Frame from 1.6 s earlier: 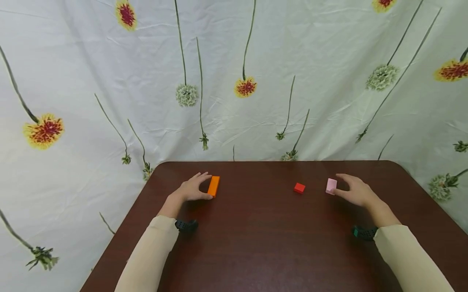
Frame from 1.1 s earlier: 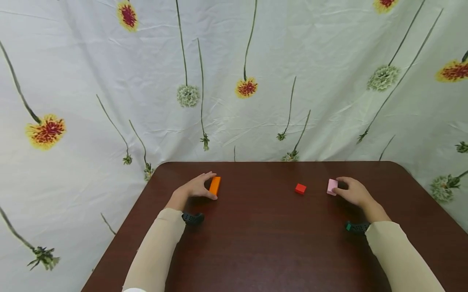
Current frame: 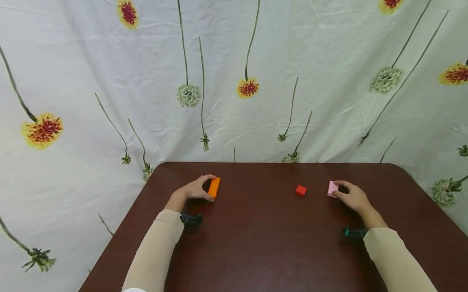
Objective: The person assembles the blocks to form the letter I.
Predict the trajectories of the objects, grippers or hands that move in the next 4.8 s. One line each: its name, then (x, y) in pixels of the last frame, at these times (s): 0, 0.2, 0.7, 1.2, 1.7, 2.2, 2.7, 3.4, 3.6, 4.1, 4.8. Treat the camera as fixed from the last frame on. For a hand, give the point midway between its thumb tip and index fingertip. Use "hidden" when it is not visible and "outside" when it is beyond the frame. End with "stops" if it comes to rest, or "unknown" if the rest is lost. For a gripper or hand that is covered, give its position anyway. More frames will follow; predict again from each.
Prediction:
long orange block: (214, 188) (214, 188) (214, 188) (215, 189) (219, 186) (223, 184) (233, 186) (247, 188) (252, 190) (261, 194) (270, 201)
left hand: (206, 188) (206, 188) (208, 188) (208, 189) (212, 186) (216, 184) (226, 185) (241, 189) (245, 190) (255, 194) (263, 202)

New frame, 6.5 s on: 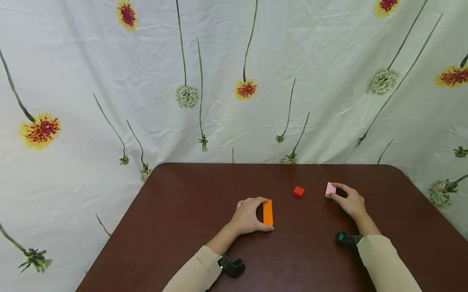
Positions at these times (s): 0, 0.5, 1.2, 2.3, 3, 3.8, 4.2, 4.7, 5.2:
pink block: (331, 190) (331, 190) (331, 190) (332, 191) (331, 190) (333, 189) (331, 186) (325, 186) (321, 189)

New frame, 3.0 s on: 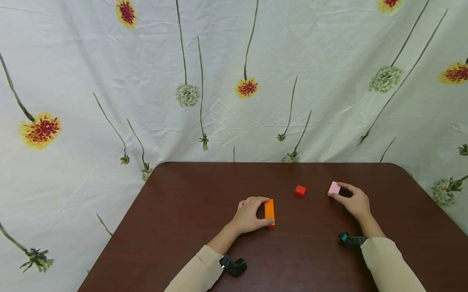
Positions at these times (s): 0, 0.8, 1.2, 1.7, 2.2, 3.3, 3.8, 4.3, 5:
pink block: (333, 189) (335, 188) (333, 185) (327, 185) (323, 188) (307, 192) (297, 201) (290, 212) (279, 227)
right hand: (325, 188) (327, 186) (326, 184) (319, 184) (315, 186) (299, 192) (289, 201) (281, 212) (270, 227)

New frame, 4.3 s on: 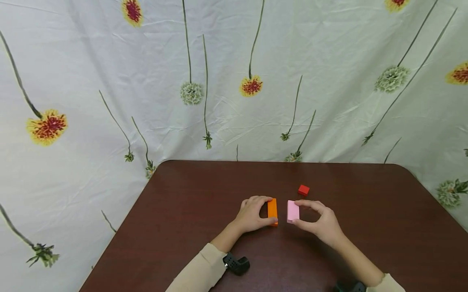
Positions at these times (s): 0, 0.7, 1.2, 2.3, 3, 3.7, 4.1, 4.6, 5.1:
pink block: (293, 212) (283, 227) (277, 236) stops
right hand: (284, 211) (273, 226) (268, 235) (264, 238) (264, 239) (263, 235) stops

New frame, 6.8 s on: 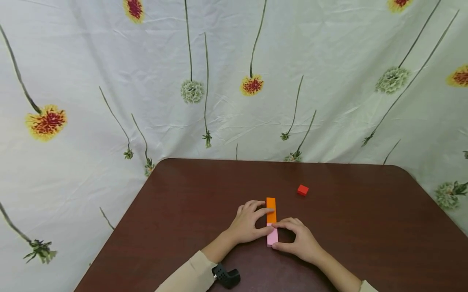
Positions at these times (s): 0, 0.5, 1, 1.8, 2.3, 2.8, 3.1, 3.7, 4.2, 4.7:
right hand: (262, 234) (262, 234) (262, 235) (266, 229) (279, 207) (291, 188) (293, 187) (294, 190) stops

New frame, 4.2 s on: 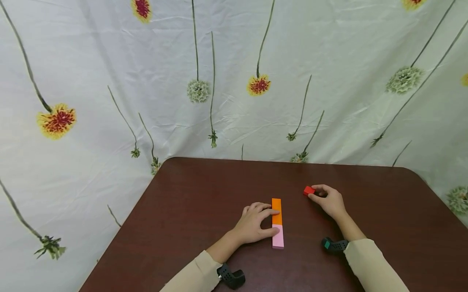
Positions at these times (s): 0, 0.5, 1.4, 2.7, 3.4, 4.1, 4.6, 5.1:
small red block: (309, 191) (309, 191) (307, 186) (293, 185) (284, 187) (278, 190) stops
right hand: (301, 191) (301, 191) (299, 186) (285, 185) (276, 186) (270, 189) stops

